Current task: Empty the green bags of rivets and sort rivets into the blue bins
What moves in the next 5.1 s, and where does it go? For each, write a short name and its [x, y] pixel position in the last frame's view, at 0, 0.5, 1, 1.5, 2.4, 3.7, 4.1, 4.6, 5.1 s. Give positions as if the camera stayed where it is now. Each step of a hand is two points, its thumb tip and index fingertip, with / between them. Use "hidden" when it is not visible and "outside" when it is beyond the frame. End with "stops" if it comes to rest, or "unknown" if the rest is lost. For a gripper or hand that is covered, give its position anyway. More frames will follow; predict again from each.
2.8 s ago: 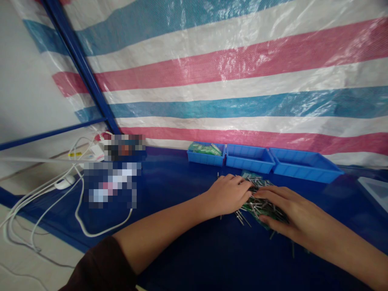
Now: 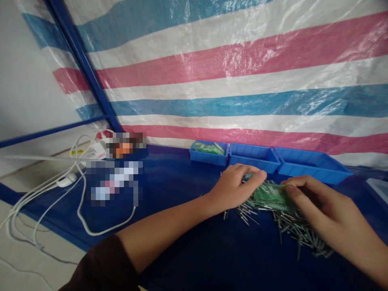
small green plastic bag: [270, 196] [268, 181] [278, 184] [237, 155] hidden hidden hidden hidden hidden
small green plastic bag: [254, 176] [254, 176] [254, 176] [254, 176] [254, 176] [253, 174] [245, 192] [255, 204] [233, 145]
left hand: [263, 178]/[263, 177] [274, 186]/[268, 188] [258, 160]/[268, 186] [236, 154]/[237, 157] [259, 218]/[259, 188] [249, 194]/[249, 186] [245, 184]/[243, 185] [253, 203]/[258, 210] [245, 209]/[242, 185]
right hand: [284, 190]/[283, 192] [273, 193]/[271, 185] [290, 197]/[286, 190] [290, 191]/[284, 180] [273, 175]/[262, 172] [272, 182]/[268, 177] [261, 206]/[258, 196] [263, 196]/[258, 192] [237, 146]/[241, 135]

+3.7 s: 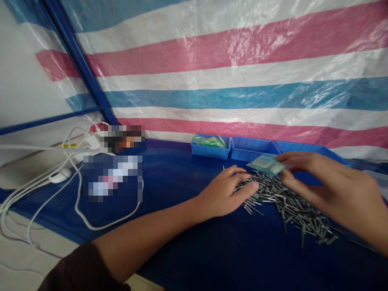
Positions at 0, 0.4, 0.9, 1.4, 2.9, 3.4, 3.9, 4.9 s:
small green plastic bag: [266, 165] [256, 184] [267, 195] [240, 137] hidden hidden hidden hidden
left hand: [257, 186]/[255, 178] [254, 176]/[250, 177] [263, 194]/[267, 202] [251, 201]/[248, 177] [267, 215]/[257, 174] [265, 208]/[257, 178] [263, 207]/[257, 179] [261, 205]/[256, 179]
right hand: [283, 173]/[278, 168] [269, 198]/[267, 187] [272, 187]/[265, 184] [242, 138]/[246, 127] [278, 173]/[267, 175] [276, 176]/[268, 177] [276, 176]/[271, 175] [277, 180]/[266, 177]

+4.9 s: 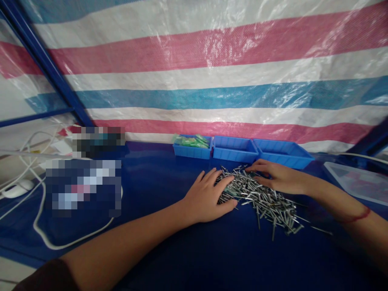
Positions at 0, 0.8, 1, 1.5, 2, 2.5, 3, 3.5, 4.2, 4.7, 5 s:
small green plastic bag: hidden [251, 172] [251, 171] [235, 176] [241, 180] [230, 180] [215, 134] [191, 141] [181, 142] hidden hidden
left hand: [237, 203]/[234, 177] [237, 204]/[234, 176] [236, 203]/[231, 172] [235, 185]/[232, 177] [226, 174]/[232, 173] [231, 173]/[228, 182] [227, 186]/[220, 165] [224, 191]/[215, 171] [224, 192]/[215, 173] [221, 191]/[215, 174] [217, 187]/[218, 174]
right hand: [253, 177]/[244, 174] [251, 173]/[249, 174] [254, 167]/[253, 169] [245, 177]/[248, 171] [242, 185]/[238, 181] [246, 185]/[231, 182] [221, 136]/[220, 135] [194, 139]/[196, 144] [174, 143]/[177, 143] [197, 137]/[196, 140] [238, 181]/[234, 183]

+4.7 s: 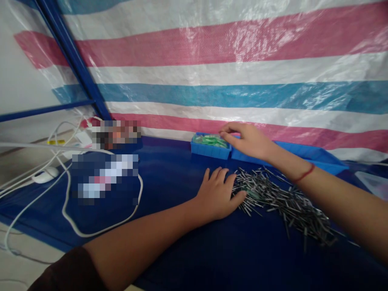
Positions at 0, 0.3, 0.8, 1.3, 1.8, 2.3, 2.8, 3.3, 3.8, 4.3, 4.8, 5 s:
small green plastic bag: [252, 195] [252, 195] [250, 190] [253, 188] [257, 181] [273, 185] [258, 180] [216, 138] hidden hidden hidden hidden
pile of metal rivets: [282, 202] [282, 202] [282, 202] [282, 202] [282, 202] [282, 202] [282, 202] [282, 202] [282, 202] [293, 198] [270, 188] [268, 184]
left hand: [247, 194]/[237, 175] [242, 188]/[240, 175] [247, 194]/[246, 188] [255, 191]/[255, 183] [254, 179]/[253, 180] [260, 171]/[264, 177] [264, 180]/[259, 183] [212, 126]/[219, 117] [242, 168]/[245, 146] [263, 219]/[256, 172] [256, 200]/[261, 177] [252, 187]/[259, 177]
right hand: [223, 135]/[219, 138] [267, 185]/[261, 186] [258, 194]/[256, 195] [264, 190]/[258, 188] [267, 190]/[262, 184] [283, 192]/[274, 189] [291, 191]/[279, 179] [305, 178]/[295, 169] [325, 190]/[312, 168] [289, 226]/[282, 175] [261, 200]/[255, 176] [261, 187]/[258, 174]

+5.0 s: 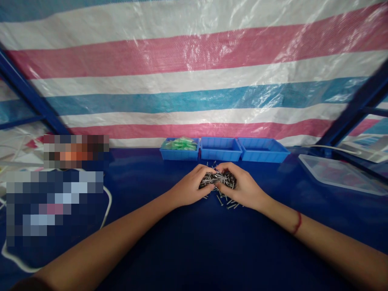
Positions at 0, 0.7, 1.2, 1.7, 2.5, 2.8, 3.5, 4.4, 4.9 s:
single metal rivet: hidden hidden [222, 185] [219, 184] [221, 182] [229, 144] hidden hidden hidden
left hand: [213, 185]/[218, 175] [205, 184]/[214, 177] [224, 189]/[224, 184] [217, 184]/[218, 185] [217, 184]/[221, 185] [204, 173]/[210, 162] [211, 188]/[215, 184] [214, 190]/[218, 192] [213, 189]/[217, 190]
right hand: [221, 184]/[217, 172] [222, 190]/[218, 187] [225, 189]/[228, 181] [220, 187]/[217, 197] [224, 191]/[224, 188] [229, 148]/[232, 150] [233, 175]/[230, 173] [229, 195]/[222, 198] [230, 196]/[224, 201]

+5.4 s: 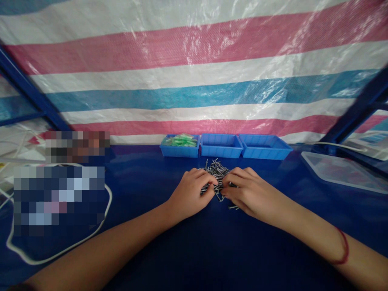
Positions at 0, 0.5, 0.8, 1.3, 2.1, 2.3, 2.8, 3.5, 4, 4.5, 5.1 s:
left hand: [212, 185]/[217, 187] [221, 187]/[220, 180] [219, 182]/[220, 183] [217, 181]/[220, 182] [210, 189]/[216, 187] [209, 196]/[215, 196] [203, 185]/[214, 184] [221, 184]/[221, 200] [220, 182]/[219, 186] [221, 185]/[221, 185] [220, 184]/[222, 183]
right hand: [225, 194]/[223, 198] [226, 182]/[222, 187] [222, 182]/[218, 188] [227, 186]/[224, 184] [226, 144]/[231, 149] [233, 164]/[236, 169] [217, 198]/[222, 206] [227, 198]/[224, 201] [221, 190]/[218, 189] [218, 188]/[213, 192] [217, 186]/[215, 193]

